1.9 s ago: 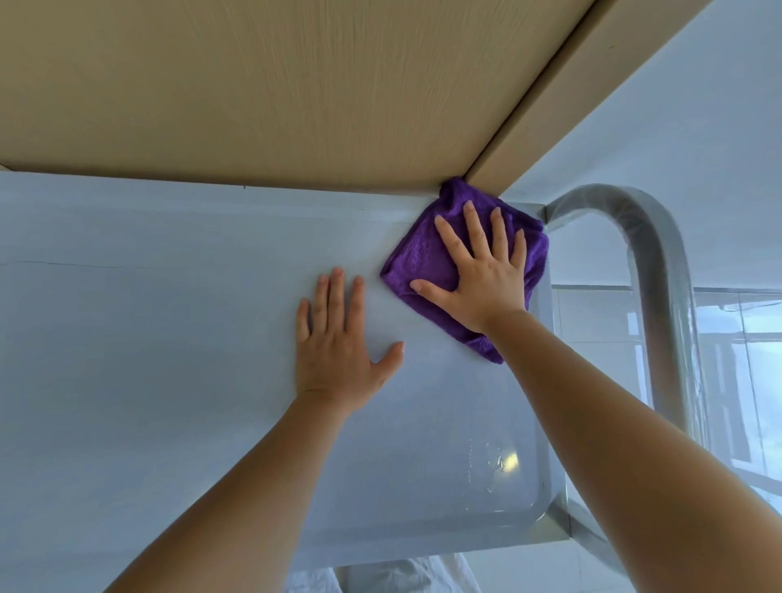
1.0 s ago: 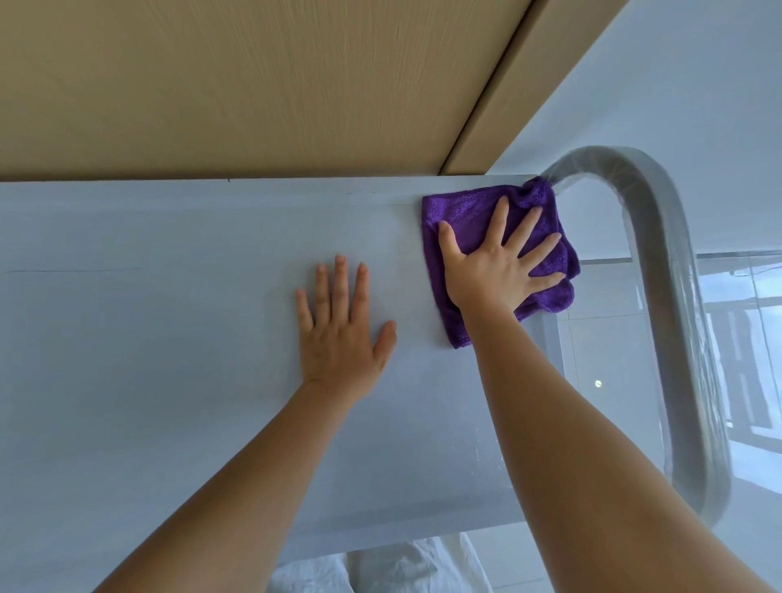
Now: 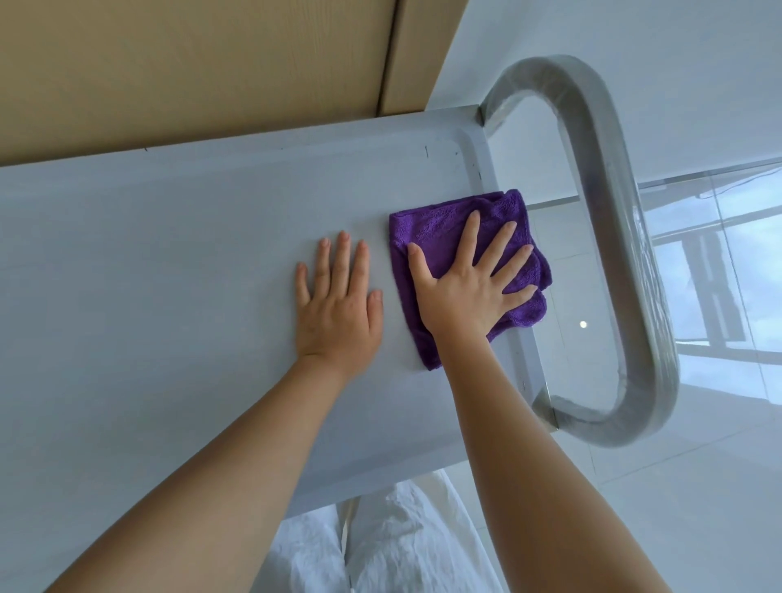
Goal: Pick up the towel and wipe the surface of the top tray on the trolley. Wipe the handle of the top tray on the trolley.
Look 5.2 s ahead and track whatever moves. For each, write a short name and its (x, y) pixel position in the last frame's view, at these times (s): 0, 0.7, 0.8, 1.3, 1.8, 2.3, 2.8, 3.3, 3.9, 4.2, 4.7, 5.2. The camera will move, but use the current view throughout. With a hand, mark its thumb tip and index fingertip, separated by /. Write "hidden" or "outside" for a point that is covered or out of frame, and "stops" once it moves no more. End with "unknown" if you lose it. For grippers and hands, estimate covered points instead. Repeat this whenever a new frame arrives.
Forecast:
purple towel: (467, 270) (479, 352) (476, 353) (490, 385) (490, 382) (483, 418) (536, 539) (613, 468) (592, 450) (588, 448) (630, 434) (621, 377)
left hand: (372, 288)/(354, 246) (371, 290)/(354, 240) (371, 291)/(357, 239) (371, 290)/(362, 241) (385, 406)/(380, 357) (404, 406)/(387, 352) (425, 424)/(405, 364) (524, 422)/(515, 373) (522, 381)/(495, 335) (508, 376)/(485, 331) (503, 367)/(481, 322) (510, 352)/(484, 318)
right hand: (413, 243)/(479, 213) (432, 319)/(496, 293) (437, 312)/(493, 284) (428, 360)/(476, 309) (424, 371)/(483, 316) (461, 411)/(493, 381) (574, 526)/(558, 507) (602, 513)/(650, 424) (575, 468)/(585, 429) (566, 456)/(560, 439) (620, 426)/(615, 408) (601, 312)/(604, 302)

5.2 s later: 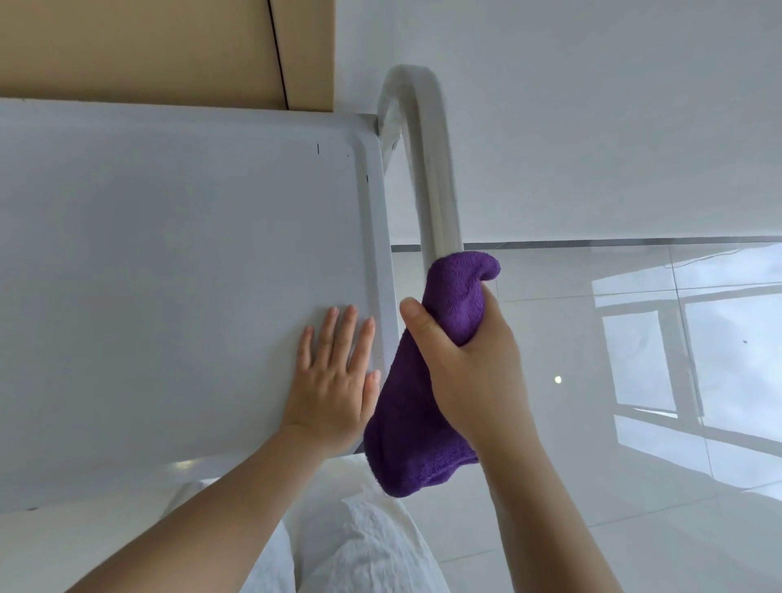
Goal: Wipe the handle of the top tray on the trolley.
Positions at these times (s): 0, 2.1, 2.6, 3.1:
purple towel: (428, 373) hidden hidden (441, 173)
left hand: (368, 351)/(359, 318) (386, 360)/(375, 312) stops

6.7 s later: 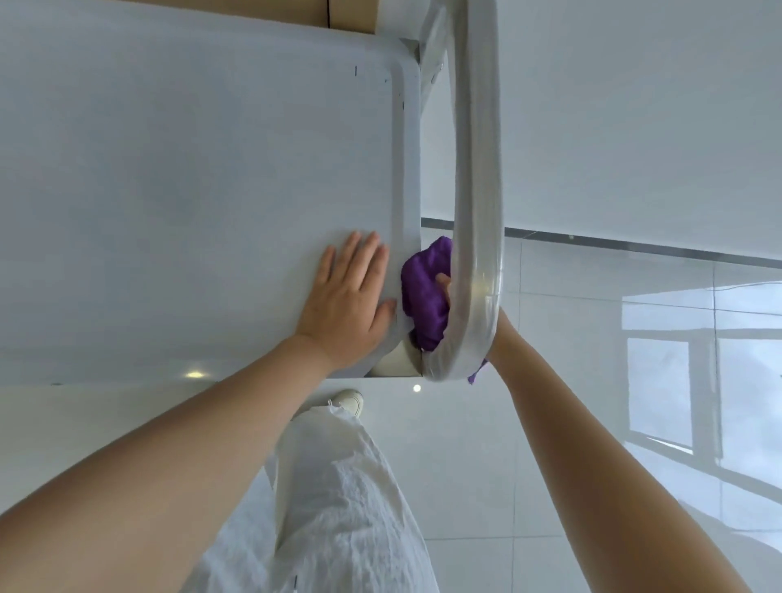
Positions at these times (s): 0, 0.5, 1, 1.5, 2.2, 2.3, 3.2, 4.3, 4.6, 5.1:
purple towel: (429, 293) (436, 425) (372, 355) (345, 338) (245, 321) (245, 322) (133, 315) (41, 303) outside outside
left hand: (386, 300)/(374, 260) (314, 368)/(324, 330) (215, 393)/(237, 346) (200, 417)/(192, 316) (123, 373)/(125, 295) (16, 363)/(38, 297) outside outside outside outside
right hand: (456, 294)/(445, 291) (461, 419)/(467, 395) (358, 395)/(376, 334) (325, 371)/(330, 312) (233, 373)/(225, 297) (230, 373)/(225, 296) (118, 360)/(113, 284) (43, 364)/(14, 274) outside outside

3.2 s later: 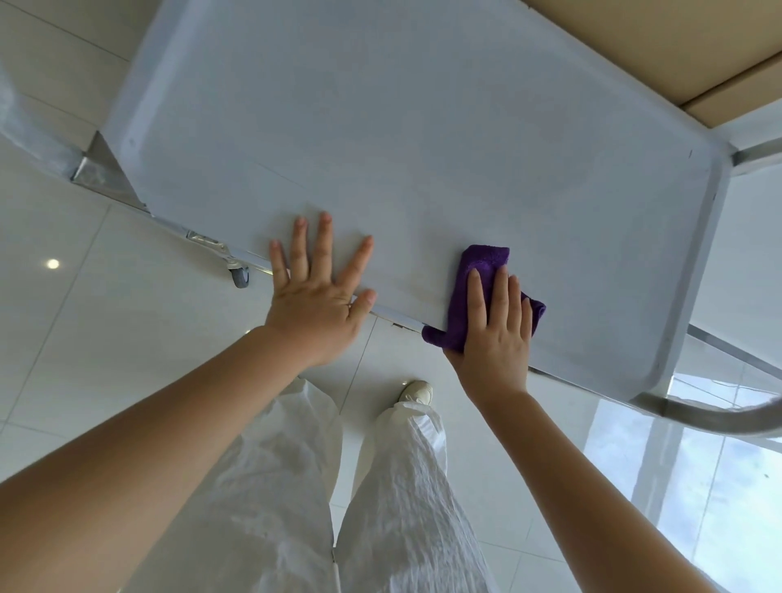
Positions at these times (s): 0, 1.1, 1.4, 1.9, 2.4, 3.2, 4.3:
purple towel: (479, 300) (414, 268) (339, 238) (262, 202) (202, 172) (103, 170) outside
left hand: (371, 281)/(366, 224) (204, 230)/(189, 189) (200, 232)/(192, 192) (136, 202)/(158, 169) outside/(23, 134) (51, 200)/outside (193, 100)/(125, 70)
right hand: (433, 329)/(480, 271) (370, 314)/(416, 241) (297, 291)/(333, 204) (238, 275)/(241, 170) (180, 245)/(175, 135) (35, 189)/(51, 140) outside

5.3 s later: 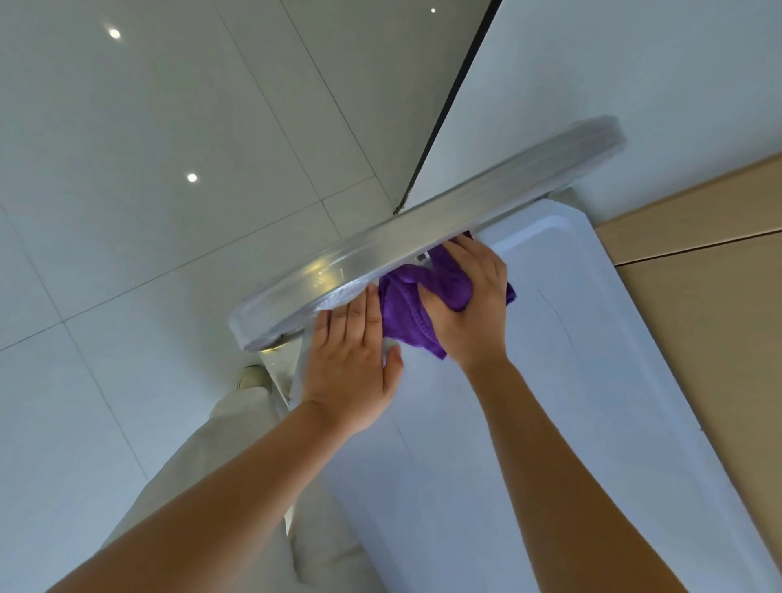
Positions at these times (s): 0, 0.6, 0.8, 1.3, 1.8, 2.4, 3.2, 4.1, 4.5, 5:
purple towel: (430, 293) (334, 284) (328, 285) (364, 276) (479, 214) (581, 139) (625, 157) (604, 141) (475, 201) (421, 229)
left hand: (389, 339)/(361, 286) (356, 426)/(373, 376) (323, 402)/(332, 369) (388, 356)/(363, 362) (386, 351)/(371, 303) (435, 280)/(444, 198) (458, 212)/(424, 220) (415, 149)/(438, 125) (376, 128)/(419, 104) (242, 267)/(293, 226)
right hand: (419, 282)/(438, 247) (324, 343)/(319, 231) (323, 312)/(310, 226) (352, 270)/(342, 213) (454, 209)/(458, 148) (561, 147)/(566, 102) (610, 160)/(596, 154) (604, 114)/(571, 87) (438, 187)/(426, 179) (374, 217)/(389, 221)

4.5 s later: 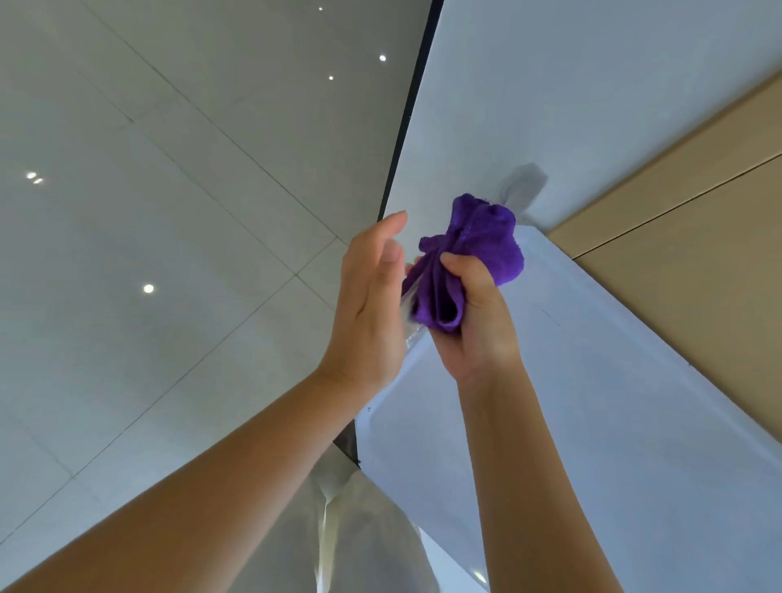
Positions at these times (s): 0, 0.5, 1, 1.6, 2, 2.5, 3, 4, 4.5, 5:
purple towel: (464, 259) (433, 293) (419, 320) (339, 390) (320, 409) (307, 412) (301, 405) (421, 304) (490, 232) (473, 253)
left hand: (393, 241)/(407, 209) (317, 367)/(342, 323) (304, 371)/(310, 338) (243, 343)/(320, 340) (326, 483)/(289, 376) (274, 356)/(289, 348) (288, 388)/(300, 358) (422, 235)/(423, 249) (488, 173)/(484, 186) (473, 146)/(466, 194)
right hand: (435, 259)/(420, 252) (396, 295)/(404, 293) (375, 319)/(398, 312) (289, 401)/(342, 383) (290, 417)/(334, 383) (326, 417)/(341, 387) (312, 401)/(356, 396) (461, 300)/(487, 264) (545, 216)/(558, 193) (500, 254)/(513, 241)

